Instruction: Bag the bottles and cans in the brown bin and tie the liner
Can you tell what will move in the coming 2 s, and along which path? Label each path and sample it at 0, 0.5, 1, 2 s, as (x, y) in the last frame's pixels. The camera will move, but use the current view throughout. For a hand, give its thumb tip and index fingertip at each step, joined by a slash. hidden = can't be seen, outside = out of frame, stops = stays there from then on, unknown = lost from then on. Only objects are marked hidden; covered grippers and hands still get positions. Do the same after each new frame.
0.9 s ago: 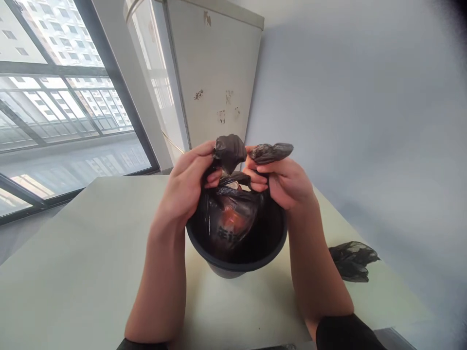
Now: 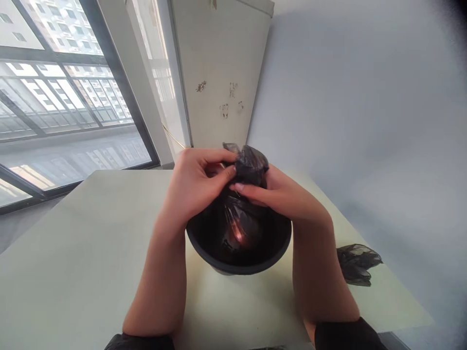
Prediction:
filled black trash bag: (241, 204) (252, 209) (241, 205) (241, 208)
left hand: (243, 172)/(244, 173) (260, 179)/(249, 170) (237, 170)/(247, 171) (242, 153)/(240, 168)
right hand: (237, 195)/(237, 176) (260, 152)/(260, 164) unknown

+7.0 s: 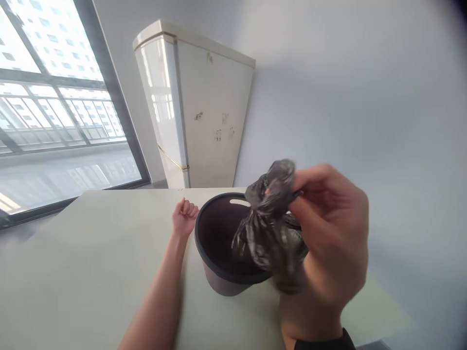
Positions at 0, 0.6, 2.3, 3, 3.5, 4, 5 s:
empty black bin liner: (270, 224) (247, 234) (245, 214) (238, 231) (241, 251) (243, 244) (235, 246)
left hand: (181, 194)/(178, 211) (249, 201)/(242, 209) (182, 187)/(200, 192) (184, 229)/(202, 181) (185, 237)/(210, 202) (194, 260)/(213, 228) (182, 223)/(177, 224)
right hand: (284, 192)/(287, 189) (272, 186)/(268, 192) unknown

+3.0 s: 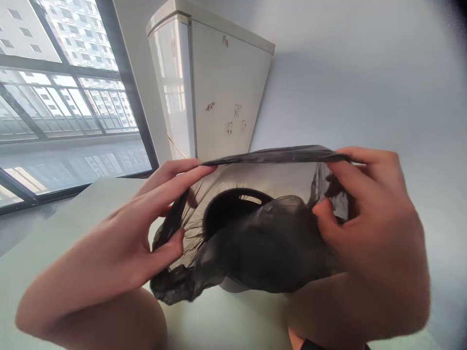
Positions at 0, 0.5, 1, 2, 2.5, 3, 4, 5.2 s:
brown bin with black rim: (237, 233) (237, 233) (237, 233) (237, 233) (237, 233) (237, 233) (262, 194) (284, 193)
filled black trash bag: (319, 278) (319, 278) (319, 278) (319, 278) (319, 278) (319, 278) (319, 278) (275, 274)
empty black bin liner: (252, 233) (250, 252) (250, 243) (242, 245) (239, 239) (237, 241) (256, 178) (292, 183)
left hand: (190, 225)/(213, 173) (191, 232)/(219, 198) (199, 255)/(219, 224) (188, 216)/(183, 217) (190, 228)/(183, 228) unknown
right hand: (331, 200)/(314, 162) (312, 240)/(286, 203) (290, 256)/(277, 250) (323, 235)/(305, 230) (236, 243)/(234, 245) (242, 237)/(236, 248) (278, 192)/(273, 191) (299, 279)/(300, 281)

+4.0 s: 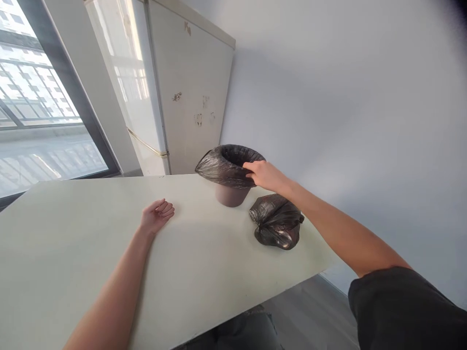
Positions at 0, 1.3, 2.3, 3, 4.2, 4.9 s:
brown bin with black rim: (235, 179) (252, 177) stops
filled black trash bag: (277, 222) (250, 234) (200, 193) (202, 193) (196, 196) (191, 198)
empty black bin liner: (229, 165) (258, 167) stops
left hand: (165, 201)/(154, 213) (182, 213)/(166, 220) (181, 209)/(183, 207) (181, 212)/(186, 206) (181, 208)/(187, 208) (162, 199)/(160, 198)
right hand: (248, 175)/(244, 175) (267, 239)/(268, 241) (196, 213)/(196, 214) (198, 212)/(205, 212) (206, 208)/(203, 204) (200, 212)/(203, 205)

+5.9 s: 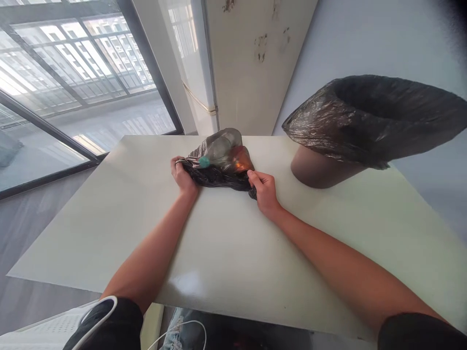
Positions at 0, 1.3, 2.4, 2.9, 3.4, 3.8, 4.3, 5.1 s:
filled black trash bag: (221, 160) (230, 164) (240, 162) (234, 163) (232, 164) (232, 167) (236, 172) (229, 168)
clear water bottle with teal cap: hidden (236, 178) hidden (246, 173) (247, 174) (244, 175) (242, 171) (243, 161)
left hand: (179, 158)/(184, 161) (197, 159)/(198, 158) (239, 202)/(244, 199) (226, 179)/(235, 166) (224, 180)/(226, 160) (221, 178)/(222, 158) (223, 175)/(223, 161) (238, 185)/(226, 169)
right hand: (249, 171)/(256, 188) (232, 196)/(225, 196) (241, 178)/(244, 170) (255, 174)/(257, 168) (283, 161)/(272, 170) (278, 161)/(271, 174) (276, 159)/(262, 170) (244, 179)/(238, 177)

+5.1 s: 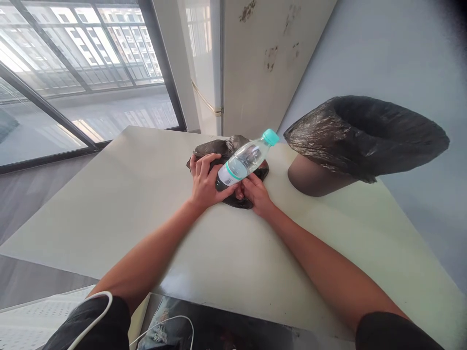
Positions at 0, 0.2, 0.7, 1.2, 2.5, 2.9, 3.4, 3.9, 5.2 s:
filled black trash bag: (230, 167) (230, 168) (230, 168) (231, 171) (231, 170) (231, 170) (231, 170) (237, 172) (232, 178)
clear water bottle with teal cap: (244, 162) (243, 162) (242, 161) (235, 159) (143, 135) (134, 140) stops
orange soda can: hidden hidden hidden hidden (211, 177) (211, 177) (211, 177) (211, 177) (242, 176)
left hand: (236, 184)/(227, 168) (236, 184)/(228, 164) (235, 186)/(228, 156) (232, 190)/(217, 158) (157, 152)/(135, 141) (158, 154)/(133, 146) (152, 150)/(139, 147) (207, 162)/(209, 161) (221, 178)/(220, 168)
right hand: (243, 178)/(238, 177) (241, 180)/(235, 177) (240, 180)/(234, 178) (239, 181)/(229, 175) (233, 192)/(226, 192) (233, 192)/(227, 193) (230, 194)/(226, 197) (229, 187)/(228, 183) (262, 169)/(241, 164)

